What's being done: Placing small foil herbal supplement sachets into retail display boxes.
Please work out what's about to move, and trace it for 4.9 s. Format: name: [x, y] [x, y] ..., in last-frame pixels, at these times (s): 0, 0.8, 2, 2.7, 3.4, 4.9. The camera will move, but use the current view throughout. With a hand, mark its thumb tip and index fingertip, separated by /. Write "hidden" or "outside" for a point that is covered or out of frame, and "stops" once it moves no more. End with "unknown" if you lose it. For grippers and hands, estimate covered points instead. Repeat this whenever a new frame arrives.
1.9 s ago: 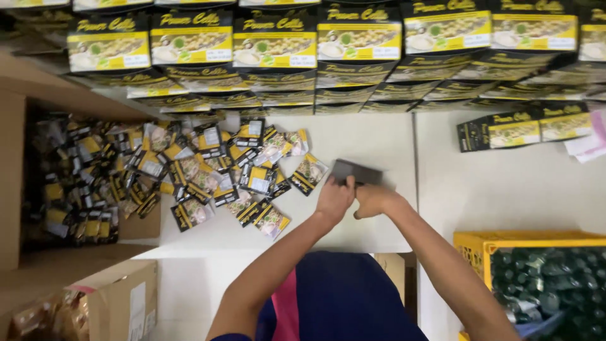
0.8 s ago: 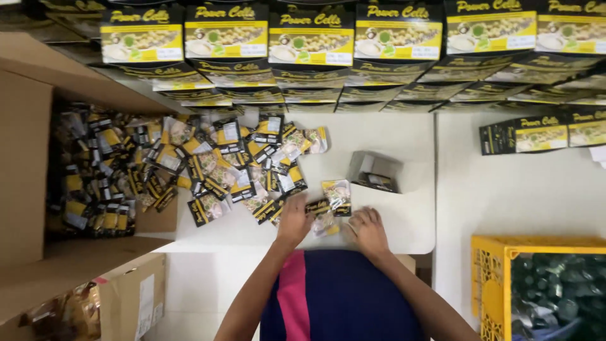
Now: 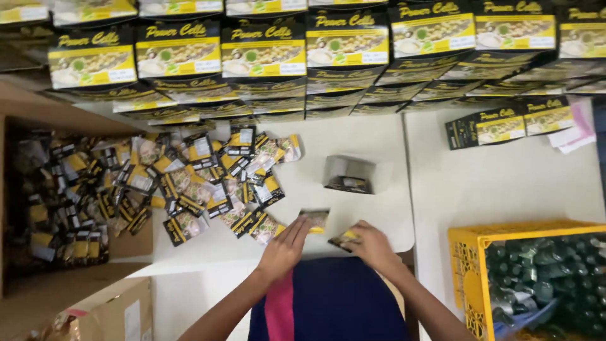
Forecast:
black and yellow Power Cells display box: [348, 175] [356, 159] [350, 171] [359, 165] [354, 171] [354, 170]
foil sachet: [241, 221] [241, 221] [277, 237] hidden hidden hidden
foil sachet: [265, 228] [265, 228] [333, 231] [369, 163] hidden hidden
foil sachet: [268, 153] [268, 153] [268, 153] [268, 153] [268, 153] [288, 207]
foil sachet: [289, 149] [289, 149] [289, 149] [289, 149] [289, 149] [314, 220]
left hand: [297, 240]/[306, 219] [342, 183]/[337, 180] [279, 250]/[280, 228] [352, 178]/[354, 165] [320, 172]/[349, 178] [292, 224]/[290, 203]
right hand: [347, 243]/[348, 232] [358, 172]/[359, 173] [329, 237]/[337, 215] [375, 170]/[368, 159] [340, 174]/[345, 173] [316, 224]/[321, 209]

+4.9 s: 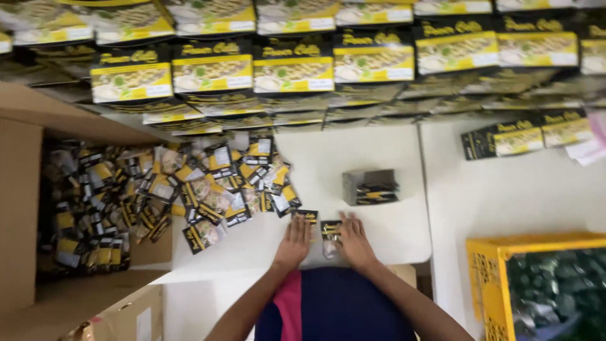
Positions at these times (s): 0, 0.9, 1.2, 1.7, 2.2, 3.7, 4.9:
black and yellow Power Cells display box: [370, 188] [373, 184] [375, 183] [349, 194] stops
foil sachet: [331, 238] [392, 176] hidden hidden hidden hidden hidden
foil sachet: hidden hidden hidden [255, 207] [264, 205] [355, 212] hidden
foil sachet: [285, 200] [285, 200] [285, 200] [277, 202] [287, 210] [409, 220] hidden
left hand: [309, 241]/[307, 221] [364, 199]/[363, 192] [369, 202]/[364, 201] [278, 201]/[265, 190] [273, 209]/[269, 206] [342, 244]/[349, 214] [235, 170]/[231, 170]
right hand: [333, 242]/[338, 227] [396, 188]/[385, 177] [379, 193]/[379, 188] [277, 229]/[277, 210] [278, 221]/[288, 203] [420, 234]/[420, 216] [249, 187]/[253, 172]

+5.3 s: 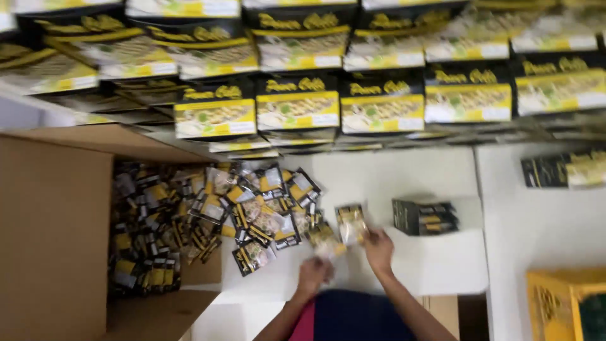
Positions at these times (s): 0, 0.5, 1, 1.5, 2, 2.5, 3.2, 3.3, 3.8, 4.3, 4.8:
black and yellow Power Cells display box: [425, 217] [425, 217] [425, 217] [454, 215] [439, 215] [443, 224] stops
foil sachet: [324, 241] [355, 273] [365, 278] [448, 212] hidden hidden hidden hidden hidden hidden hidden
foil sachet: [351, 224] [382, 259] [433, 292] [509, 215] hidden hidden hidden hidden hidden hidden hidden
foil sachet: hidden hidden hidden hidden hidden [299, 255] [333, 259] [345, 262] [354, 254] [423, 300] [439, 222]
foil sachet: hidden [320, 232] [320, 232] [320, 232] [320, 232] [320, 232] [377, 248] [375, 253] [381, 257] [443, 309] [484, 227]
left hand: [328, 264]/[327, 269] [355, 306]/[362, 269] [360, 296]/[360, 277] [457, 222]/[453, 208] [445, 225]/[436, 212] [321, 268]/[312, 256] [335, 271]/[325, 255] [340, 271]/[326, 254] [360, 280]/[357, 255] [412, 310]/[413, 294] [449, 231]/[446, 214]
right hand: [364, 232]/[369, 232] [374, 280]/[369, 256] [429, 298]/[435, 288] [531, 234]/[525, 216] [457, 214]/[457, 214] [411, 263]/[406, 256] [376, 266]/[383, 257] [372, 272]/[379, 258] [377, 277]/[382, 252] [456, 318]/[466, 306] [520, 248]/[516, 228]

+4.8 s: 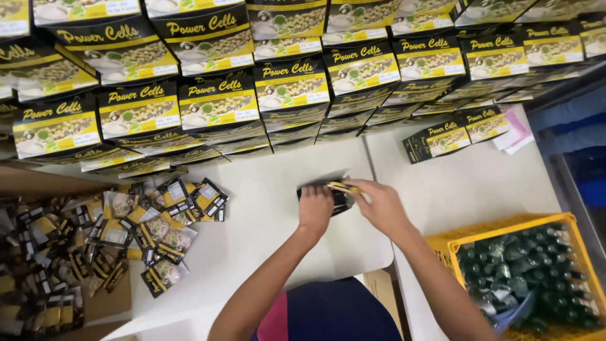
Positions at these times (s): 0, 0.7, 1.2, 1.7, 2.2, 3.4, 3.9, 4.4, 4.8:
black and yellow Power Cells display box: [327, 196] [331, 194] [325, 184] [319, 182] [319, 182] [306, 200] [302, 199] stops
foil sachet: [207, 196] [207, 196] [207, 196] [236, 191] [315, 186] hidden hidden hidden hidden
left hand: [325, 198]/[322, 184] [316, 215]/[304, 195] [251, 207]/[237, 198] [233, 203]/[236, 195] [289, 196]/[279, 182] [291, 204]/[286, 177] [287, 225]/[287, 197] [286, 221]/[291, 205] [284, 221]/[290, 208]
right hand: [356, 195]/[350, 179] [329, 183]/[329, 184] [315, 194]/[321, 169] [320, 210]/[325, 191] [330, 198]/[336, 181] [323, 206]/[340, 180] [320, 219]/[321, 200] [321, 222]/[313, 201] [317, 220]/[312, 206]

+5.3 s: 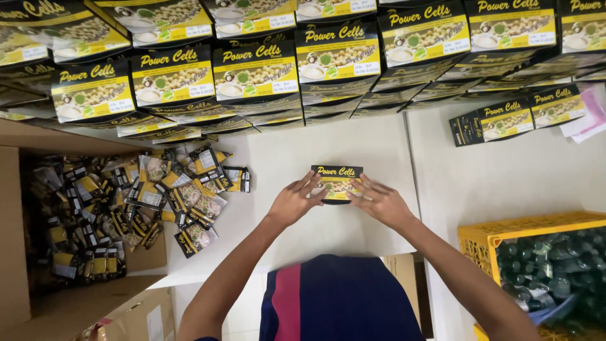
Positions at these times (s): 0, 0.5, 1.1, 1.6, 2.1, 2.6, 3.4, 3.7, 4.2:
black and yellow Power Cells display box: [337, 184] [338, 180] [338, 183] [338, 183] [337, 182] [340, 182] [340, 183] [335, 190] [362, 203]
left hand: [319, 206]/[326, 193] [308, 196]/[323, 184] [329, 199]/[322, 184] [328, 196]/[326, 191] [323, 192]/[322, 186] [328, 193]/[323, 187] [331, 198]/[326, 186] [332, 188]/[316, 178] [352, 197]/[344, 183]
right hand: [356, 205]/[348, 195] [349, 217]/[339, 206] [334, 212]/[341, 189] [332, 204]/[336, 179] [337, 199]/[344, 171] [336, 206]/[334, 178] [331, 202]/[329, 179] [339, 207]/[351, 178] [349, 236]/[367, 200]

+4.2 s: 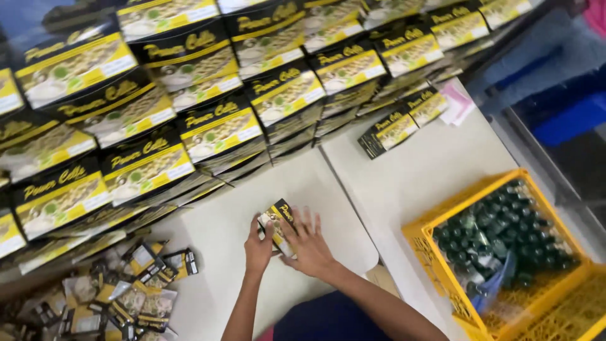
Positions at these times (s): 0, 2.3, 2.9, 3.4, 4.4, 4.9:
black and yellow Power Cells display box: [279, 226] hidden hidden hidden [302, 113] [302, 113]
brown cardboard carton of empty display boxes: hidden [238, 334] [219, 302] [248, 311] outside outside
right hand: [281, 262]/[284, 221] outside/[276, 330] [246, 276]/[249, 276] [278, 305]/[276, 304] outside outside

